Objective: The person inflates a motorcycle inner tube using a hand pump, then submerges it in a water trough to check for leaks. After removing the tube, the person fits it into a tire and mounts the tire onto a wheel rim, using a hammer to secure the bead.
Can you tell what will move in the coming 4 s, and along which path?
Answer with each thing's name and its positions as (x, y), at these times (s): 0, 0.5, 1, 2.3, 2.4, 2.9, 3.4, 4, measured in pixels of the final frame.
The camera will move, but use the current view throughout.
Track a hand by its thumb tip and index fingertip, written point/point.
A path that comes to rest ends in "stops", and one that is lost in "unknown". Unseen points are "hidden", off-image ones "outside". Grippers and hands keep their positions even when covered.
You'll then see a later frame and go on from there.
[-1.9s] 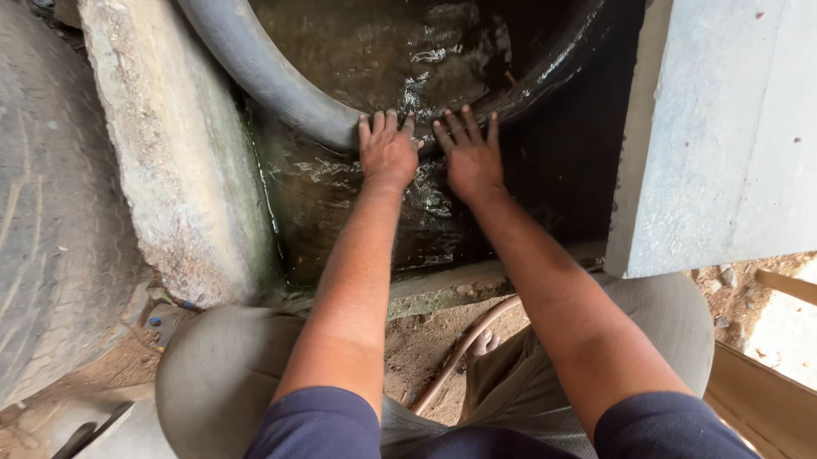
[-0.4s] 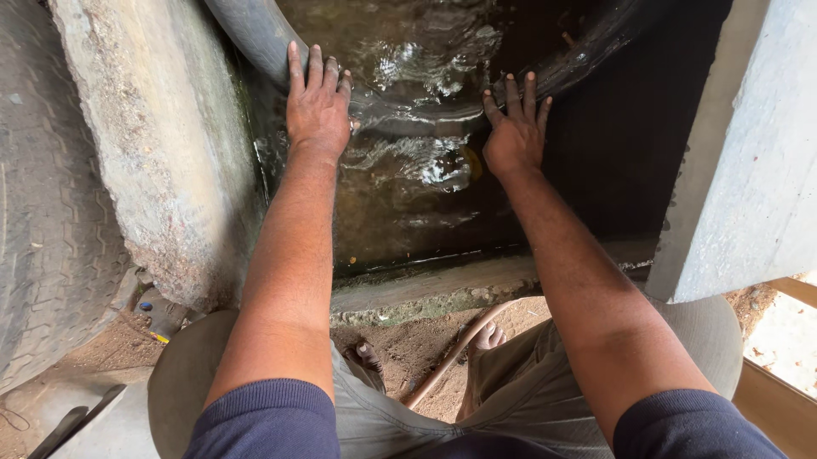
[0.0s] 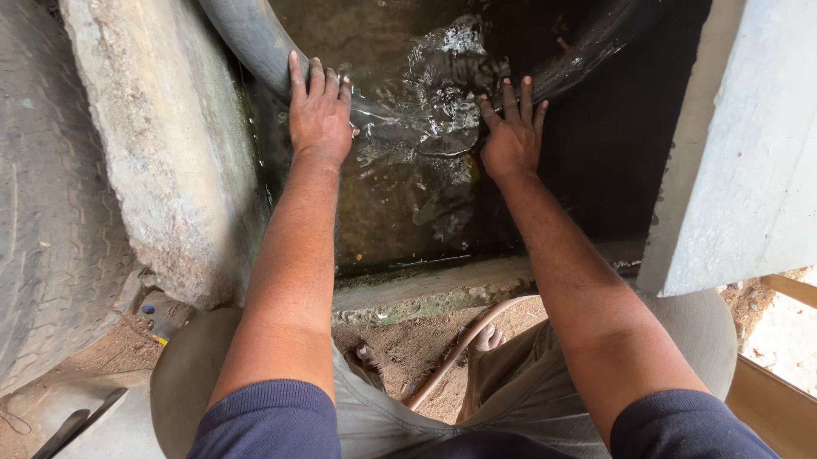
black rubber inner tube: (416, 133) (428, 115) (412, 129) (421, 128) (420, 128) (423, 129) (433, 119) (408, 124)
left hand: (355, 133)/(343, 80) (416, 143)/(388, 89) (355, 131)/(335, 61) (350, 124)/(347, 92) (352, 126)/(347, 93) (352, 128)/(347, 94) (372, 130)/(357, 92) (347, 96)/(339, 77)
right hand: (509, 134)/(483, 100) (481, 126)/(468, 81) (474, 144)/(447, 110) (505, 117)/(498, 84) (503, 115)/(498, 83) (505, 115)/(500, 83) (511, 108)/(508, 74) (460, 134)/(444, 114)

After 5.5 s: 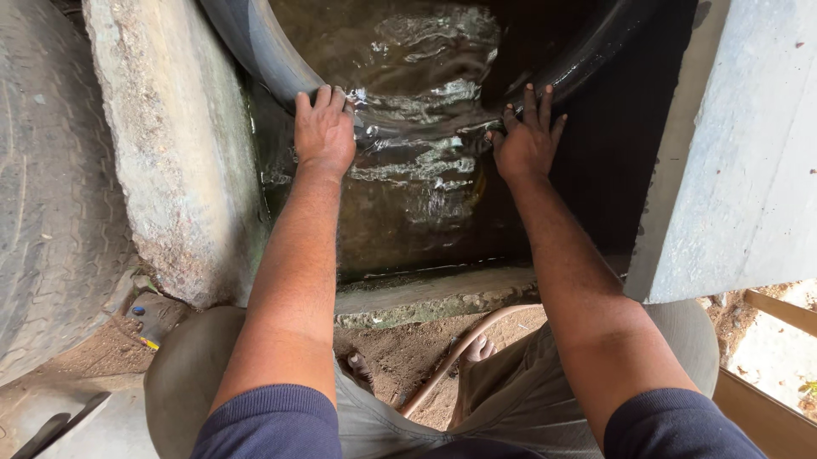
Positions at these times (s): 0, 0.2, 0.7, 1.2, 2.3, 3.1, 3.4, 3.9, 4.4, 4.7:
black rubber inner tube: (421, 128) (420, 130) (422, 132) (428, 134) (415, 143) (439, 153) (434, 152) (437, 151) (430, 161) (435, 155)
left hand: (343, 119)/(344, 105) (342, 117)/(344, 102) (342, 121)/(345, 104) (351, 126)/(352, 104) (316, 85)/(314, 43) (361, 137)/(364, 113) (352, 128)/(361, 123) (355, 127)/(363, 120) (351, 148)/(353, 139) (375, 151)/(371, 140)
right hand: (490, 136)/(508, 112) (490, 136)/(506, 112) (489, 134)/(507, 112) (497, 133)/(517, 105) (483, 154)/(466, 129) (542, 152)/(531, 117) (539, 156)/(529, 117) (540, 158)/(530, 119) (537, 137)/(588, 109) (546, 109)/(595, 84)

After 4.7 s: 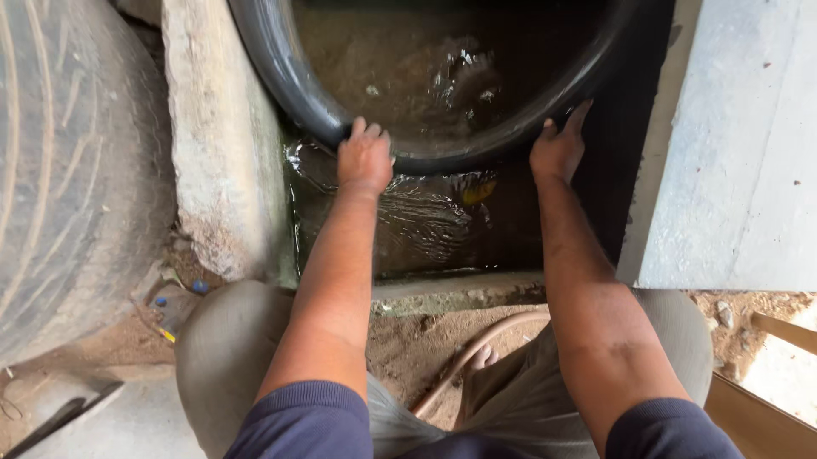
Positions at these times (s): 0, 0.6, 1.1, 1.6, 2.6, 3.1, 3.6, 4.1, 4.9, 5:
black rubber inner tube: (442, 157) (455, 148) (465, 154) stops
left hand: (386, 156)/(383, 145) (436, 145)/(423, 131) (346, 108)/(388, 101) (389, 124)/(412, 115) (409, 116)/(423, 120) (334, 77)/(394, 67) (381, 46)/(444, 27) (377, 37)/(397, 32) (395, 135)/(411, 80) (395, 133)/(405, 82)
right hand: (547, 121)/(592, 98) (562, 141)/(581, 137) (421, 162)/(407, 159) (412, 145)/(414, 143) (422, 120)/(421, 103) (489, 92)/(466, 88) (443, 27)/(429, 15) (364, 114)/(410, 79) (363, 108)/(386, 83) (358, 120)/(386, 84)

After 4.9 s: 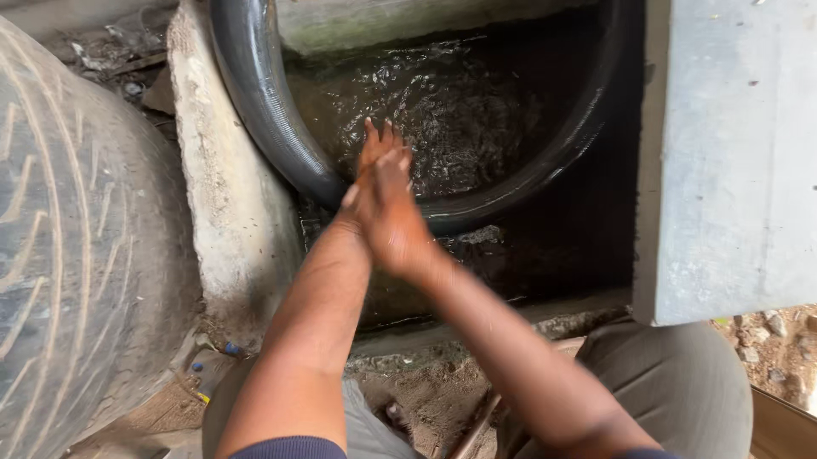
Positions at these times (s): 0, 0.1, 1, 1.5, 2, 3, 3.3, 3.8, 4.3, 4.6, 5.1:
black rubber inner tube: (447, 217) (447, 217) (447, 217) (447, 217) (447, 217) (447, 217) (447, 217) (447, 217) (447, 217) (447, 217) (412, 218)
left hand: (398, 185)/(406, 133) (396, 185)/(401, 137) (367, 143)/(431, 107) (433, 141)/(440, 149) (407, 129)/(413, 150) (465, 177)/(429, 139) (479, 183)/(428, 145) (379, 129)/(399, 142) (385, 115)/(399, 111) (400, 118)/(406, 125) (355, 204)/(329, 164)
right hand: (360, 174)/(380, 147) (357, 185)/(380, 149) (433, 78)/(418, 73) (394, 156)/(385, 138) (388, 185)/(391, 150) (398, 213)/(398, 180) (414, 195)/(412, 160) (475, 133)/(472, 123) (373, 138)/(385, 117) (402, 135)/(393, 144) (462, 227)/(455, 186)

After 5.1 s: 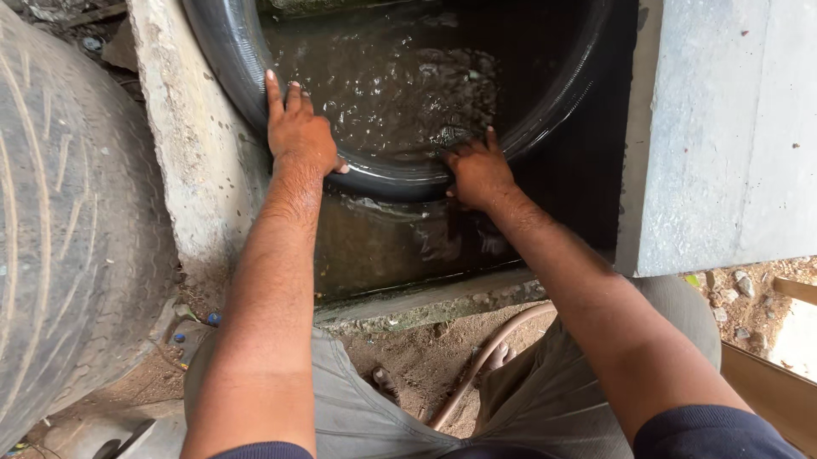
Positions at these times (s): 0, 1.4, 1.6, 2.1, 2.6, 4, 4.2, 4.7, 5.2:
black rubber inner tube: (401, 181) (433, 157) (427, 156) (416, 168) (433, 177) (434, 163) (437, 164) (427, 170) (411, 163)
left hand: (342, 171)/(315, 129) (413, 174)/(387, 134) (429, 177)/(402, 138) (351, 113)/(338, 101) (364, 153)/(359, 145) (381, 167)/(374, 141) (387, 166)/(380, 140) (417, 175)/(401, 150) (347, 137)/(346, 126)
right hand: (451, 195)/(444, 153) (491, 161)/(478, 124) (461, 177)/(449, 135) (460, 179)/(443, 148) (502, 165)/(483, 137) (519, 161)/(494, 131) (514, 157)/(494, 124) (449, 190)/(443, 146) (473, 170)/(465, 139)

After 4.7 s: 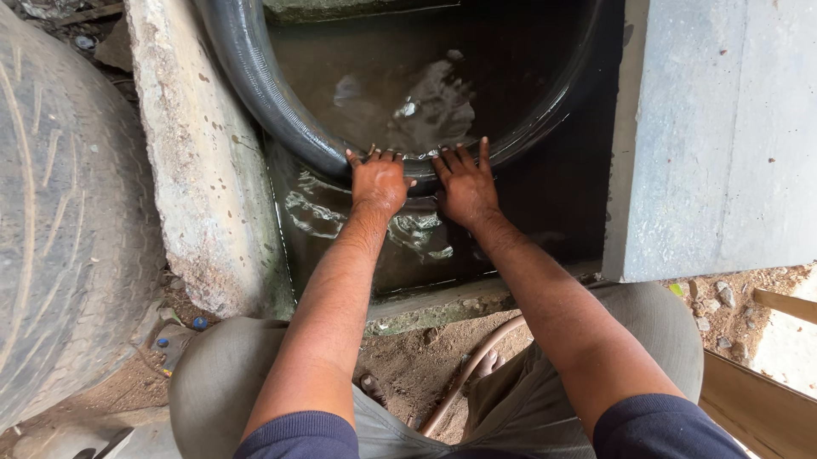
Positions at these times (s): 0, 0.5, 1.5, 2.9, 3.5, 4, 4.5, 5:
black rubber inner tube: (421, 176) (405, 167) (421, 168) (423, 165) (426, 170) (419, 163) (392, 162) (417, 167)
left hand: (410, 182)/(395, 158) (342, 143)/(341, 132) (357, 163)/(362, 162) (359, 166)/(357, 161) (367, 172)/(366, 166) (416, 179)/(400, 164) (316, 116)/(310, 107) (344, 162)/(353, 132)
right hand: (442, 198)/(437, 155) (466, 179)/(459, 148) (497, 170)/(481, 138) (497, 169)/(480, 137) (506, 164)/(490, 130) (444, 178)/(436, 149) (450, 176)/(444, 160) (496, 166)/(495, 155)

